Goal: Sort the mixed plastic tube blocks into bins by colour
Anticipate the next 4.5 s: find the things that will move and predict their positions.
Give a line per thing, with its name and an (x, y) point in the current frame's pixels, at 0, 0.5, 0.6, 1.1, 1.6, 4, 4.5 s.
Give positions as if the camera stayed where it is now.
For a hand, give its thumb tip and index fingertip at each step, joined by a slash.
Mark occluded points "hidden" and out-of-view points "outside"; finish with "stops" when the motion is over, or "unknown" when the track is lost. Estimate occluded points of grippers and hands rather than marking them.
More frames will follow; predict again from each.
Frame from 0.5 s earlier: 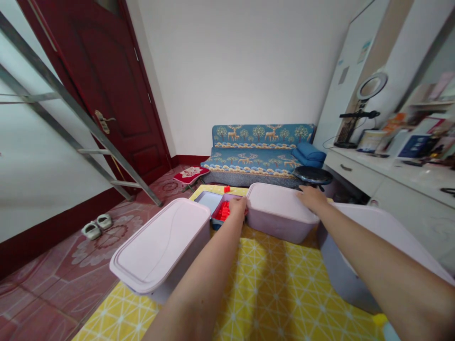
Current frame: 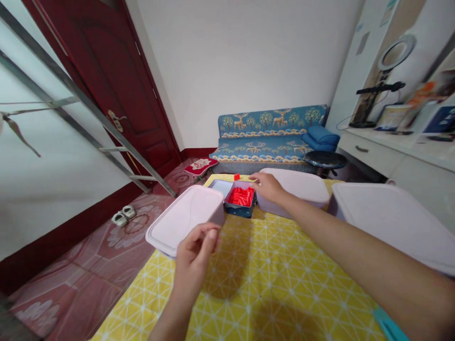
lilac plastic bin: (215, 220) (192, 250) (191, 251) (191, 251) (194, 247) (202, 246) (195, 284)
pale pink bin lid: (186, 215) (187, 218) (187, 218) (187, 218) (189, 220) (189, 214) (184, 249)
left hand: (215, 233)/(218, 233) (145, 235)/(147, 241) (159, 232)/(157, 238) (169, 241)/(160, 234) (158, 236)/(156, 222) unknown

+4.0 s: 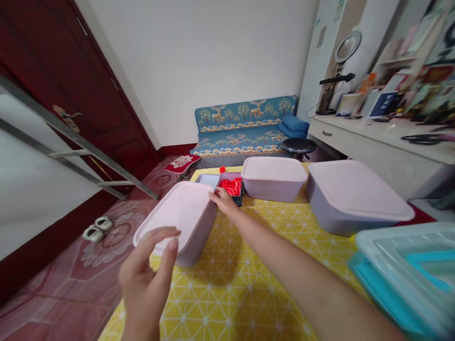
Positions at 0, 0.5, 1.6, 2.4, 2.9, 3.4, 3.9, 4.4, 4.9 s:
lilac plastic bin: (198, 241) (200, 278) hidden hidden hidden hidden hidden hidden hidden
pale pink bin lid: (178, 212) (177, 248) (166, 257) hidden hidden (172, 241) (167, 245) (164, 255) (162, 258)
blue patterned hinged tin: (226, 188) (226, 188) (215, 197) (215, 198) (215, 198) (215, 198) (220, 191) (215, 192) (222, 195)
bunch of red tube blocks: (231, 187) (231, 187) (218, 191) (216, 190) (216, 190) (216, 190) (216, 190) hidden hidden
right hand: (208, 194)/(211, 189) (207, 206)/(206, 206) (215, 207)/(217, 205) (216, 170)/(215, 168) unknown

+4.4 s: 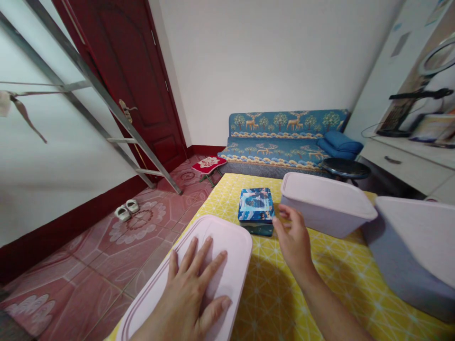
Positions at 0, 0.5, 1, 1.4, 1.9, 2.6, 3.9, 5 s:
lilac plastic bin: hidden hidden hidden hidden (231, 332) (254, 245) (254, 222) (254, 222)
pale pink bin lid: (199, 279) (198, 283) (200, 280) (195, 300) (193, 301) (240, 212) (253, 194) (253, 194)
blue patterned hinged tin: (256, 209) (255, 210) (256, 212) (265, 243) (291, 314) (295, 318) (296, 323) (309, 334)
left hand: (223, 296)/(225, 253) (220, 295)/(225, 253) (222, 297)/(224, 254) (210, 305)/(215, 264) (140, 337)/(128, 307) (212, 228)/(206, 223) (223, 212)/(219, 207) outside/(280, 312)
right hand: (275, 214)/(279, 204) (246, 210)/(254, 199) (239, 200)/(245, 192) (245, 224)/(247, 210) (263, 286)/(262, 255) (315, 314)/(311, 278) (317, 317)/(308, 283) (335, 308)/(317, 279)

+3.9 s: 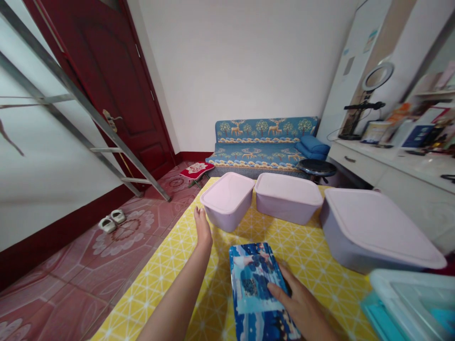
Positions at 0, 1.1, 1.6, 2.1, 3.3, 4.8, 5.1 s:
blue patterned hinged tin: (260, 292) (262, 291) (242, 291) (244, 292) (292, 280) (281, 274) (267, 275)
left hand: (204, 210)/(201, 206) outside/(243, 280) (211, 316)/(214, 304) (222, 336)/(227, 319) (244, 245)/(258, 243) (250, 253)/(252, 249) (219, 262)/(220, 255)
right hand: (272, 282)/(271, 261) (275, 266)/(273, 253) outside/(236, 316) outside (329, 278)/(316, 274) (328, 258)/(306, 251) (288, 286)/(283, 267)

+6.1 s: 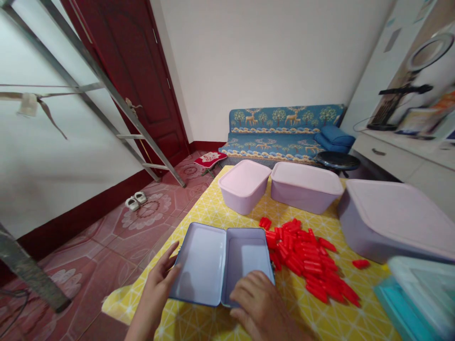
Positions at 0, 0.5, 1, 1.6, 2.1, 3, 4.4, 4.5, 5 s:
lilac plastic bin: (245, 201) (245, 201) (245, 201) (245, 201) (245, 201) (242, 202) (237, 219) (237, 219) (236, 205)
pale pink bin lid: (245, 178) (245, 178) (245, 178) (245, 178) (245, 178) (246, 177) (237, 188) (236, 188) (216, 167)
blue patterned hinged tin: (231, 265) (231, 269) (230, 268) (222, 272) (191, 272) (195, 276) stops
left hand: (183, 261)/(177, 243) (194, 264)/(191, 253) (228, 295)/(228, 268) (211, 286)/(223, 273) (172, 282)/(186, 271) (231, 183)/(226, 176) unknown
right hand: (235, 307)/(233, 304) (276, 275)/(278, 257) (270, 281)/(270, 265) (259, 290)/(262, 266) (223, 297)/(218, 269) (253, 186)/(254, 193) (250, 194)/(252, 192) (248, 191)/(251, 190) (245, 198)/(254, 197)

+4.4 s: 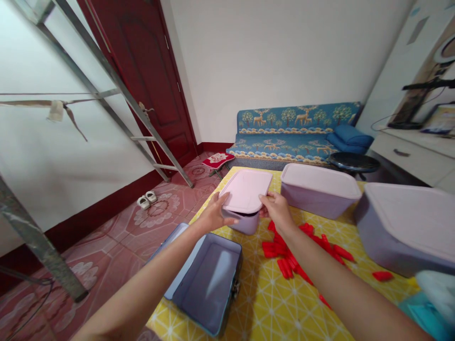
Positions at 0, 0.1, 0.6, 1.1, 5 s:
lilac plastic bin: (246, 222) (246, 222) (244, 207) (253, 205) (365, 256)
pale pink bin lid: (246, 190) (245, 190) (225, 169) (216, 182) (234, 203)
bunch of purple tube blocks: hidden hidden (246, 199) (253, 201) (284, 248)
right hand: (259, 197)/(261, 195) (257, 194)/(260, 193) (254, 201)/(263, 200) (262, 222)/(257, 216) (315, 271)/(288, 274)

